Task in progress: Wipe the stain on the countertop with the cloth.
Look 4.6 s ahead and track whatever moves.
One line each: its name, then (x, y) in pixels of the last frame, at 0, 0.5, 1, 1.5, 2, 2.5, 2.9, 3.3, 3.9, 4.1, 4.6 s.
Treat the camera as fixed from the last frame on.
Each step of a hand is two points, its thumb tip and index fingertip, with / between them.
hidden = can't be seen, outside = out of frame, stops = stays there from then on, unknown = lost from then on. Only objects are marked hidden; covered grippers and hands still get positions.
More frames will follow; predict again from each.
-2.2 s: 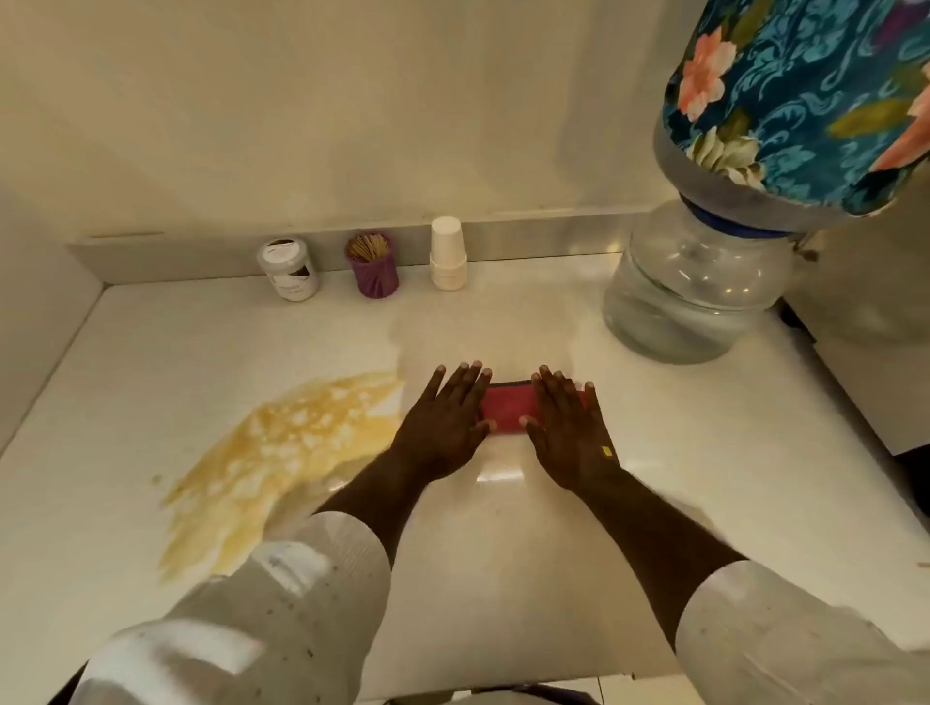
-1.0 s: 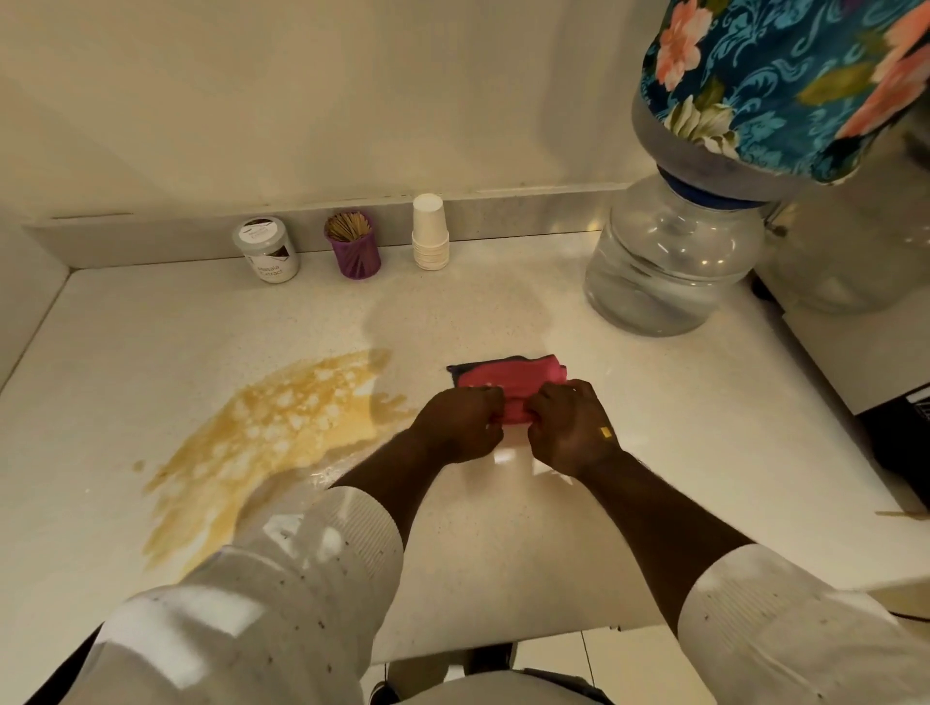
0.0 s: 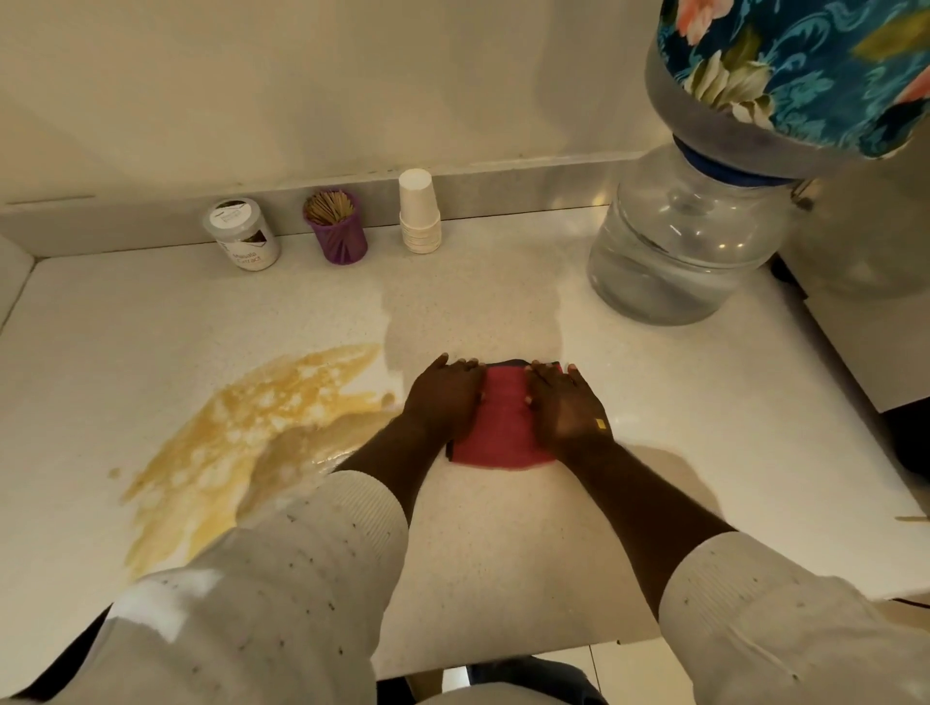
red cloth with dark trim: (504, 414) (503, 427) (384, 506) (193, 608) (188, 542) (207, 520) (205, 496) (202, 484) (175, 481) (161, 456) (154, 526)
left hand: (479, 388)/(483, 365) (461, 392)/(465, 397) (338, 488)/(347, 477) (124, 599)/(146, 579) (113, 530)/(128, 498) (75, 512)/(62, 470) (78, 513)/(68, 467) (73, 515)/(68, 467) (69, 514)/(67, 468) (72, 514)/(69, 469) (58, 515)/(62, 468)
right hand: (535, 394)/(531, 363) (533, 399)/(525, 386) (428, 486)/(416, 462) (251, 583)/(221, 564) (225, 513)/(207, 486) (156, 538)/(167, 482) (151, 510)/(172, 456) (150, 501)/(168, 448) (119, 498)/(136, 444) (105, 480)/(116, 429) (101, 556)/(96, 501)

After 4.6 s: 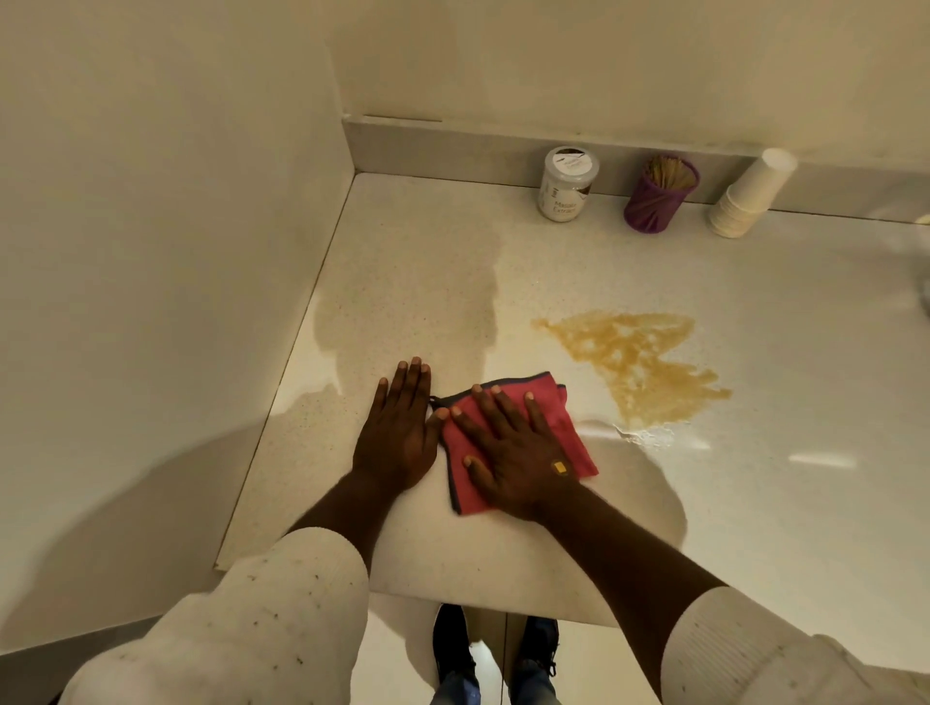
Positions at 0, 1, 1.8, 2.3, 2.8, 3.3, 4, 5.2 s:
red cloth with dark trim: (513, 442) (574, 471) (661, 429) (711, 463) (723, 401) (635, 461) (563, 358) (690, 364)
left hand: (438, 411)/(423, 368) (481, 417)/(460, 366) (556, 422)/(533, 367) (561, 422)/(535, 364) (560, 422)/(536, 366) (560, 415)/(529, 357) (510, 370)/(493, 337) (523, 376)/(496, 328)
right hand: (465, 456)/(460, 406) (524, 471)/(530, 420) (609, 418)/(625, 376) (663, 445)/(680, 401) (677, 384)/(695, 349) (583, 455)/(595, 407) (518, 360)/(528, 317) (649, 348)/(667, 316)

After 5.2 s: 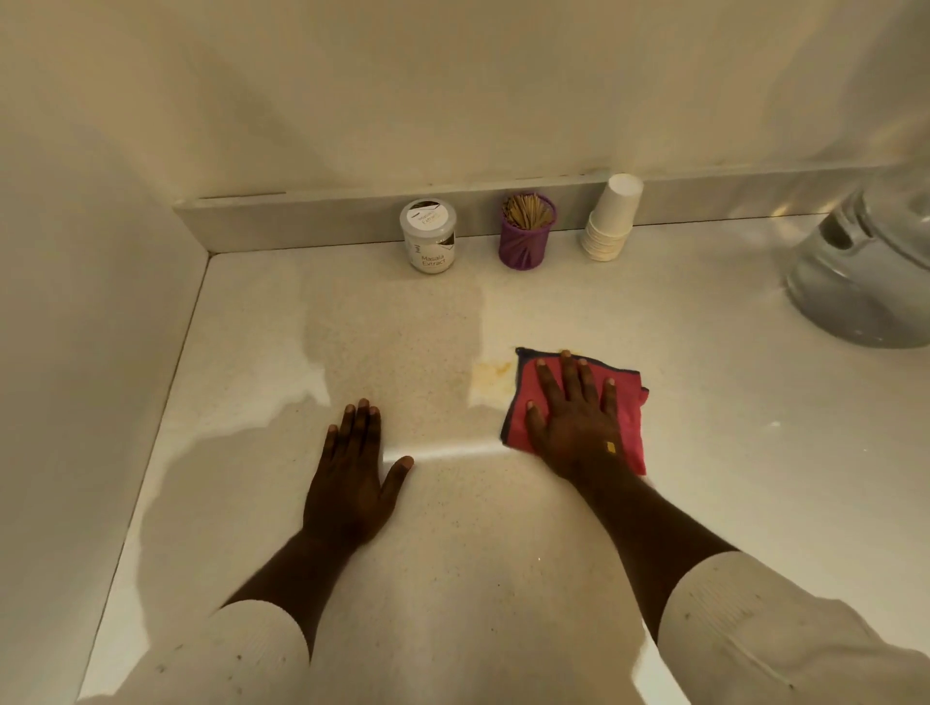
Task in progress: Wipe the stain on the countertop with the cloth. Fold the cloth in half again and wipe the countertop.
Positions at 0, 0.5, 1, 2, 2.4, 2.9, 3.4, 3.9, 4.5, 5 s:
red cloth with dark trim: (577, 408) (512, 363) (444, 418) (500, 591) (501, 585) (504, 601) (620, 554) (799, 456) (763, 409) (755, 403)
left hand: (404, 459)/(371, 409) (404, 458)/(369, 409) (402, 458)/(363, 407) (444, 580)/(444, 524) (458, 566)/(458, 529) (459, 556)/(460, 545) (568, 527)/(567, 516) (756, 435)/(743, 425) (724, 394)/(721, 374) (757, 411)/(730, 367)
right hand: (533, 400)/(548, 359) (467, 362)/(478, 323) (396, 433)/(400, 381) (483, 580)/(488, 521) (533, 567)/(524, 519) (554, 567)/(541, 549) (688, 546)/(670, 522) (860, 445)/(836, 424) (800, 386)/(783, 372) (755, 402)/(755, 357)

